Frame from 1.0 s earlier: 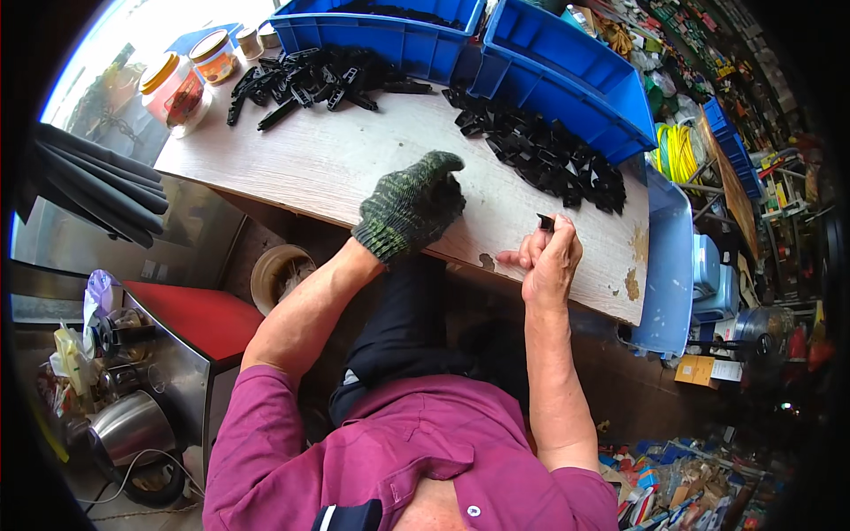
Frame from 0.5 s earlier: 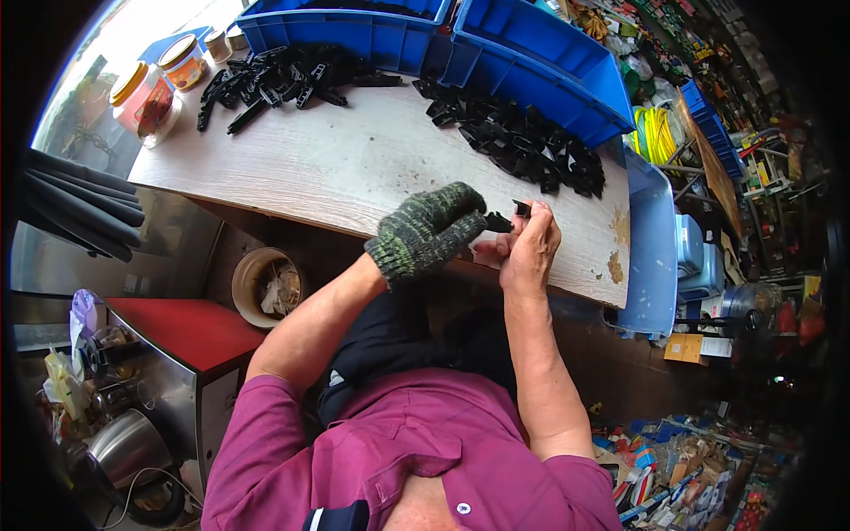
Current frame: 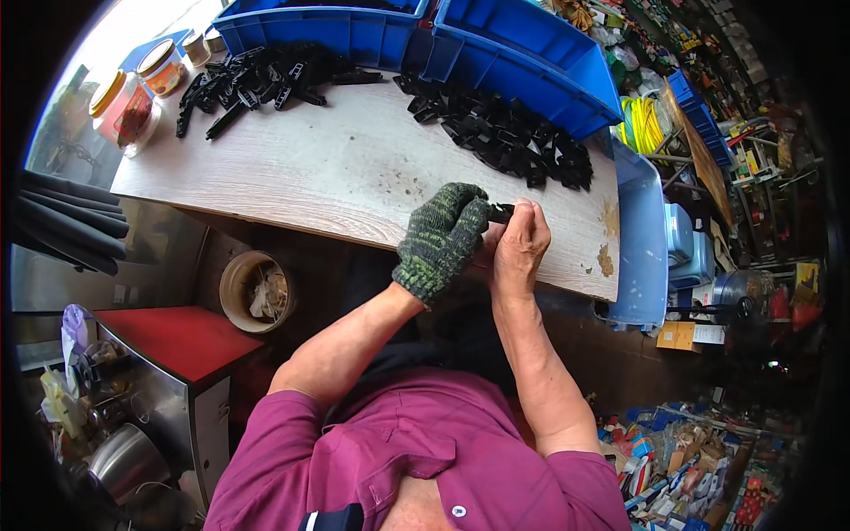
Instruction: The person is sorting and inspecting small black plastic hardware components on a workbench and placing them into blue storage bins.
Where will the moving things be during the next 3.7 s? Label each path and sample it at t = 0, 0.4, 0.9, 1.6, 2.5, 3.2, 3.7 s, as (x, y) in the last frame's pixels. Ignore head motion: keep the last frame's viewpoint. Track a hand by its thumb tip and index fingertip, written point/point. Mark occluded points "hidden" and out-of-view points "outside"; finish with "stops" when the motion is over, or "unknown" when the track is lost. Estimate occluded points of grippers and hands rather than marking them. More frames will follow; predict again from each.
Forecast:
small black plastic clip: (507, 210) (511, 211) (560, 213) (611, 216) hidden hidden hidden
long black plastic piece: (494, 212) (497, 214) (547, 209) (598, 206) hidden hidden hidden
left hand: (483, 204)/(482, 199) (479, 207)/(480, 209) (487, 214)/(486, 205) (458, 189)/(457, 169) (468, 207)/(467, 183) (513, 205)/(514, 189) (501, 185)/(494, 184)
right hand: (523, 198)/(509, 215) (526, 201)/(510, 213) (519, 203)/(510, 224) (621, 210)/(610, 219) (538, 181)/(541, 185) (523, 196)/(517, 199) (517, 192)/(509, 194)

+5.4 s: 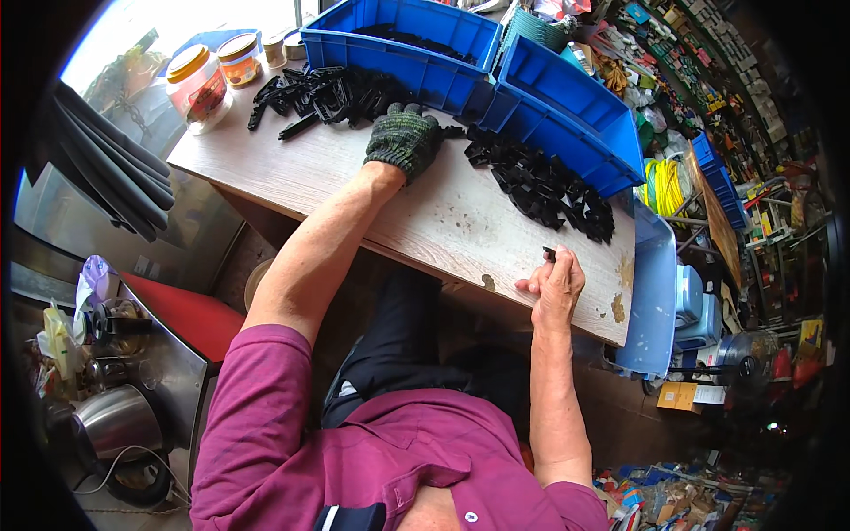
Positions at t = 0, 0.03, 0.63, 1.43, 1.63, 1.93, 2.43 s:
long black plastic piece: (448, 131) (447, 130) (511, 231) (543, 259) (551, 266) (537, 260) (534, 257)
left hand: (432, 134)/(426, 126) (433, 134)/(426, 127) (506, 224)/(504, 222) (545, 263)/(542, 244) (540, 256)/(543, 237) (476, 130)/(474, 111) (473, 143)/(465, 135)

